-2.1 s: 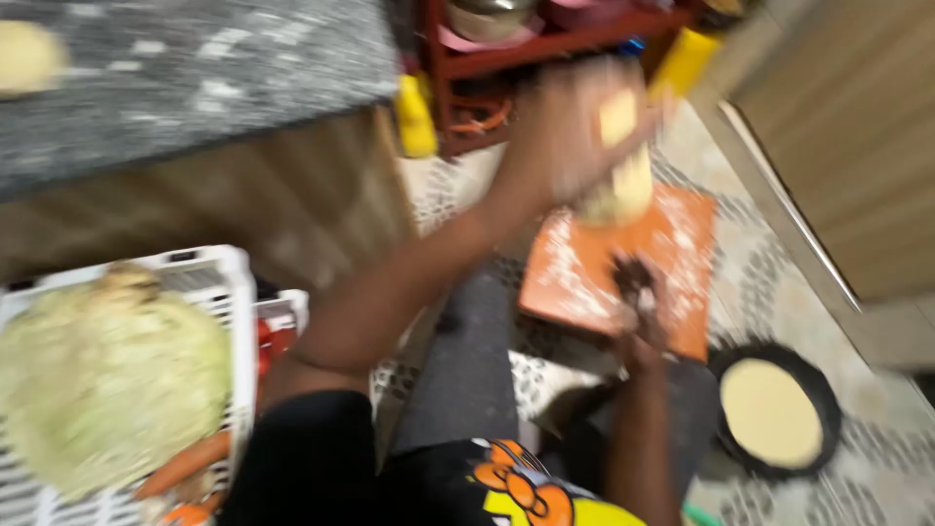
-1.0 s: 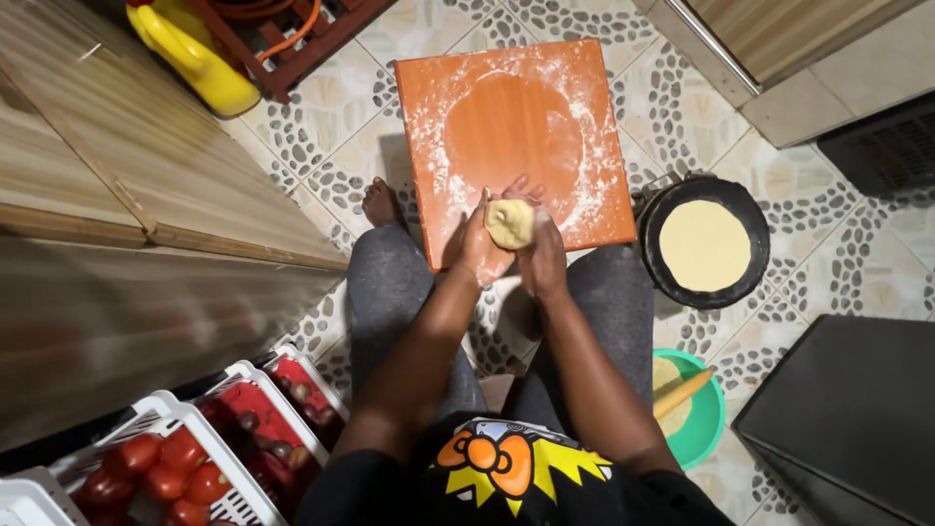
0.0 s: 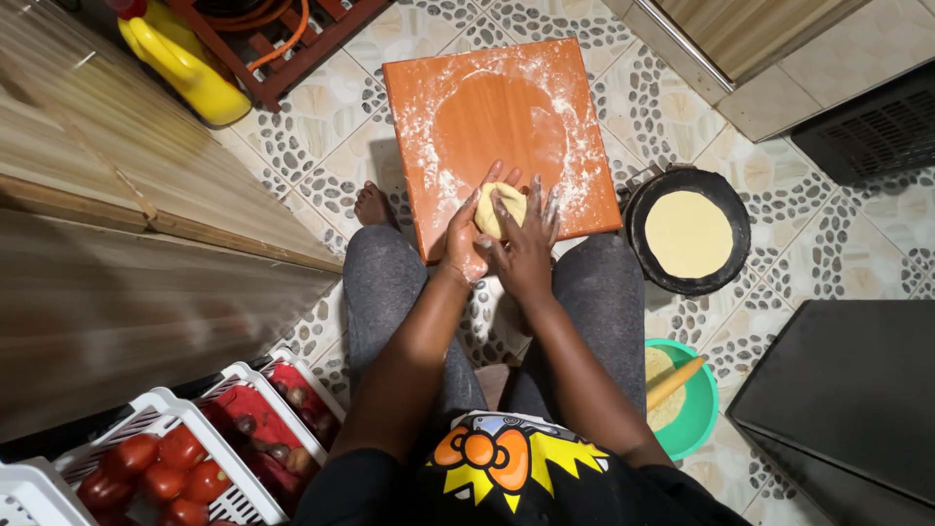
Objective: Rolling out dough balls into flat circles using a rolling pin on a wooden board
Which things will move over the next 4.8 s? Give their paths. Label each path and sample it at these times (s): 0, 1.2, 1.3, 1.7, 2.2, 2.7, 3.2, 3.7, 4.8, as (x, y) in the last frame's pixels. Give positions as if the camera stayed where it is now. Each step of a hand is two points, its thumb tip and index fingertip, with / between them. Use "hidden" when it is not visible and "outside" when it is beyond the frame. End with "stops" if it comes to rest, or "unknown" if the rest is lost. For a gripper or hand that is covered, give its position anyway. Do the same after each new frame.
piece of pale yellow dough: (498, 209) (497, 225) (489, 221) (486, 216) (517, 221) (494, 224) (486, 226) (499, 239) (503, 222)
left hand: (480, 192)/(499, 165) (473, 183)/(517, 182) (463, 180)/(513, 172) (477, 198)/(489, 168) (492, 201)/(504, 188) (449, 201)/(483, 183) (466, 182)/(513, 184) (486, 206)/(510, 202) (474, 195)/(497, 187)
right hand: (478, 235)/(493, 197) (479, 245)/(487, 211) (471, 248)/(483, 199) (529, 215)/(520, 193) (525, 228)/(526, 196) (470, 235)/(516, 207) (493, 245)/(485, 213) (508, 213)/(514, 180) (543, 211)/(516, 201)

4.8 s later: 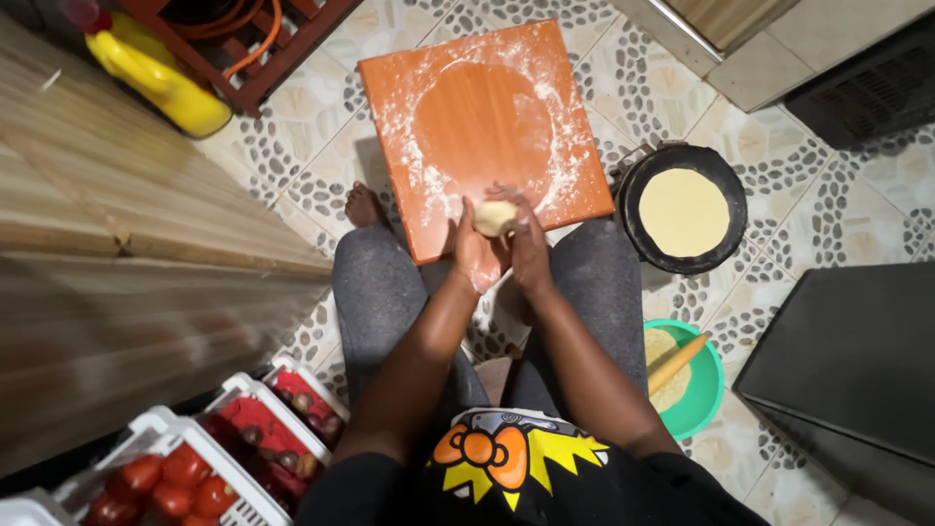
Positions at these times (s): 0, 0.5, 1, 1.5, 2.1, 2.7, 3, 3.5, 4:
piece of pale yellow dough: (494, 218) (488, 220) (483, 222) (492, 212) (510, 235) (496, 235) (489, 235) (478, 235) (517, 225)
left hand: (463, 192)/(486, 181) (459, 189)/(490, 167) (428, 191)/(481, 150) (475, 197)/(487, 147) (461, 176)/(480, 163) (468, 217)/(501, 179) (460, 208)/(480, 185) (445, 202)/(477, 188) (517, 228)/(498, 198)
right hand: (534, 205)/(505, 196) (496, 209)/(478, 185) (555, 175)/(530, 146) (548, 196)/(514, 181) (503, 228)/(507, 207) (536, 229)/(512, 171) (531, 202)/(502, 158) (488, 241)/(493, 215) (516, 220)/(521, 210)

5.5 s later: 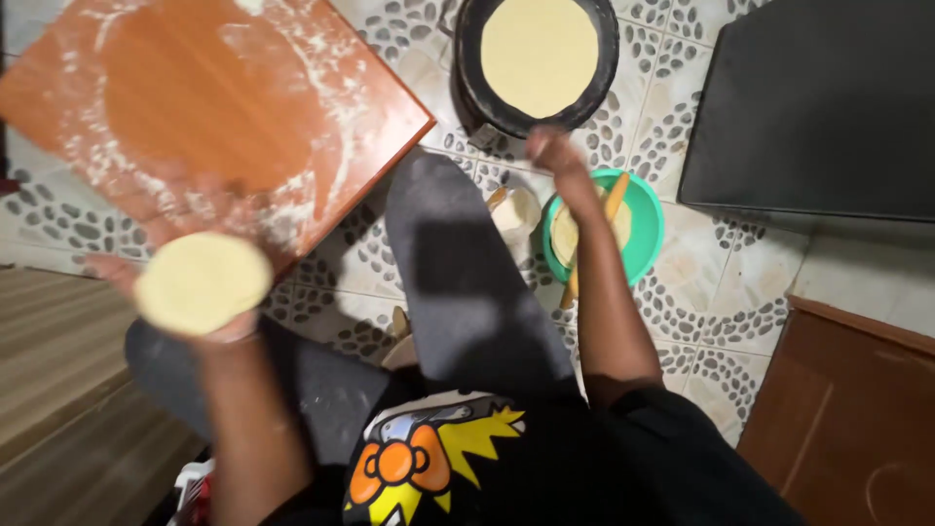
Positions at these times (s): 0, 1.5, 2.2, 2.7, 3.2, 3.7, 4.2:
piece of pale yellow dough: (202, 282) (124, 278) (102, 276) (97, 277) (111, 271) (128, 253) (231, 123)
left hand: (89, 266)/(131, 190) outside outside outside outside (4, 253)/(8, 188) (32, 229)/outside
right hand: (536, 161)/(529, 164) (529, 122)/(523, 115) outside/(209, 1) (95, 90)/(75, 88) (266, 7)/(259, 7) (130, 136)/(132, 114) (231, 128)/(252, 101)

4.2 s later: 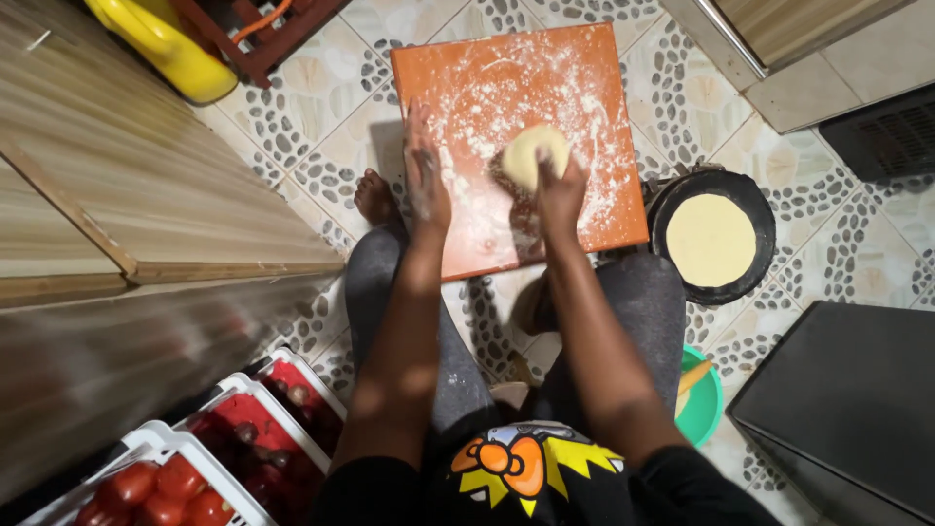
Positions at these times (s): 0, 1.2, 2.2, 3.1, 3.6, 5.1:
piece of pale yellow dough: (535, 156) (544, 145) (514, 136) stops
left hand: (422, 142)/(412, 106) (427, 140)/(434, 125) (431, 143)/(433, 134) (447, 152)/(455, 144) (440, 151)/(449, 143) (503, 154)/(489, 124)
right hand: (533, 159)/(550, 152) (480, 112)/(500, 72) (521, 123)/(504, 92) (546, 122)/(544, 106) (515, 62)/(523, 54) (714, 257)/(742, 246)

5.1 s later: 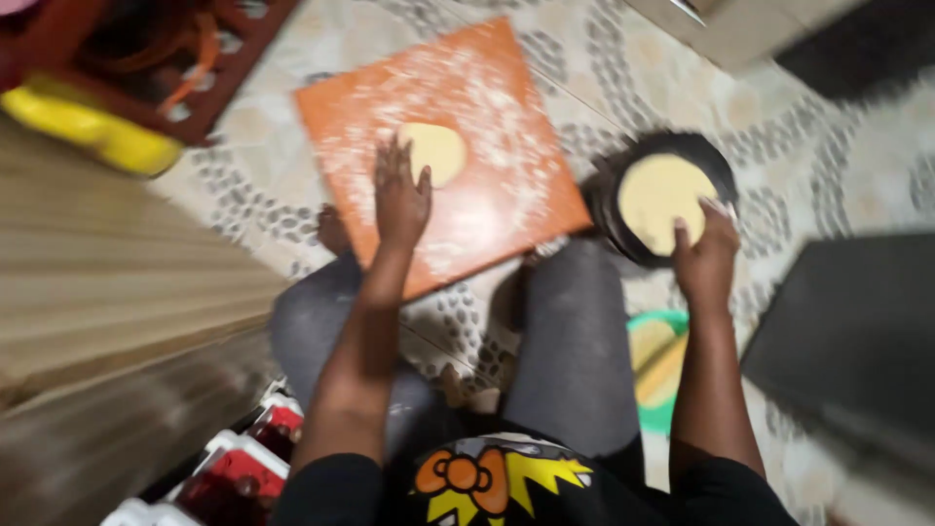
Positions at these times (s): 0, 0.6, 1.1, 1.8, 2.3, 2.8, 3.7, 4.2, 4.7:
wooden rolling pin: (659, 371) (657, 376) (720, 137) (385, 152) (374, 92) (395, 177) (383, 160) (390, 174) (404, 220)
left hand: (426, 170)/(404, 145) (466, 196)/(437, 149) (460, 186)/(423, 139) (416, 193)/(363, 156) (371, 106)/(317, 78) (417, 235)/(368, 200) (416, 210)/(356, 171) (389, 145)/(353, 118) (420, 246)/(370, 196)
right hand: (670, 224)/(697, 207) (611, 390)/(614, 401) (658, 245)/(700, 222) (471, 165)/(467, 121) (456, 62)/(466, 21) (485, 213)/(494, 166) (469, 187)/(484, 140) (477, 126)/(480, 95) (485, 217)/(494, 177)

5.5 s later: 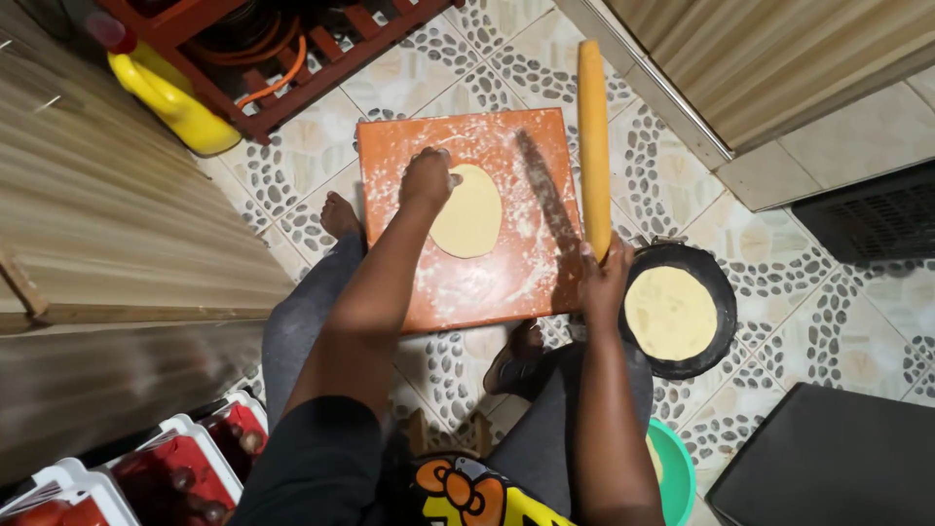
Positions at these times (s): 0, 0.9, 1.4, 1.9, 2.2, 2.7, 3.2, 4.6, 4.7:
piece of pale yellow dough: (465, 210) (439, 139) (510, 225) (494, 232) (480, 226) (483, 234) stops
wooden rolling pin: (595, 158) (582, 152) (582, 159) (546, 160) (552, 152) (538, 154) (495, 193) (470, 198) (468, 192)
left hand: (458, 175)/(447, 164) (457, 152)/(452, 154) (490, 257)/(500, 255) (460, 232)/(457, 214) (536, 221)/(502, 191) (496, 266)/(447, 227) (462, 261)/(429, 229) (429, 166)/(380, 151) (424, 143)/(378, 120)
right hand: (582, 244)/(609, 227) (581, 237)/(602, 224) (579, 243)/(601, 229) (563, 239)/(580, 225) (563, 238)/(583, 226) (560, 238)/(582, 222) (545, 250)/(561, 222) (515, 142)/(524, 114) (514, 120)/(529, 92)

